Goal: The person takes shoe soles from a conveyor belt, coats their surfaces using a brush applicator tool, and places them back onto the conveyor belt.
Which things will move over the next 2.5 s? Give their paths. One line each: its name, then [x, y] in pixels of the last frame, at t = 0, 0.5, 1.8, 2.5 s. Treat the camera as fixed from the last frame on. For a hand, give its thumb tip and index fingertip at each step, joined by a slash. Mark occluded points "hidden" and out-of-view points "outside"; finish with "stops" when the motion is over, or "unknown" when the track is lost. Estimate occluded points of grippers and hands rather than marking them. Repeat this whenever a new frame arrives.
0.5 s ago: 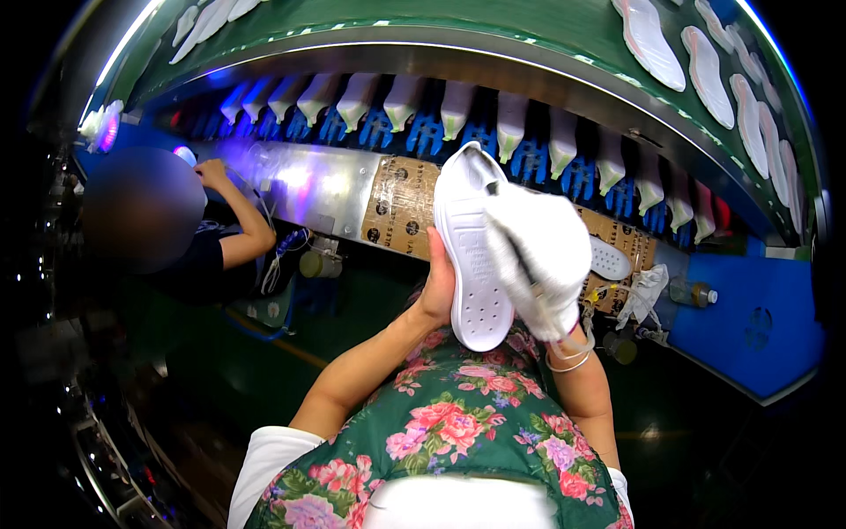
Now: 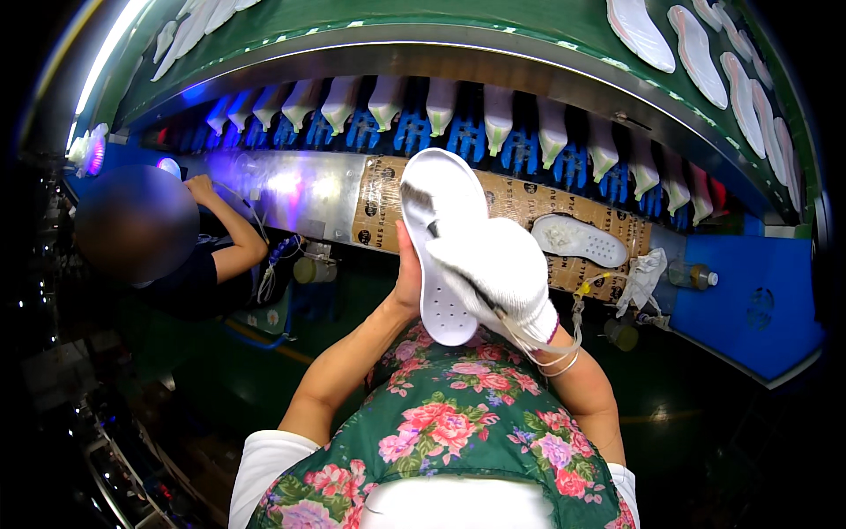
white shoe sole: [442, 243] [422, 219] [407, 151] [471, 215]
brush applicator tool: [465, 275] [494, 269] [470, 301] [457, 311]
left hand: [389, 216]/[461, 199] [351, 198]/[427, 174] [338, 132]/[447, 139] [490, 166]/[494, 189]
right hand: [455, 265]/[444, 250] [458, 266]/[450, 246] [438, 289]/[427, 274] [439, 307]/[424, 294]

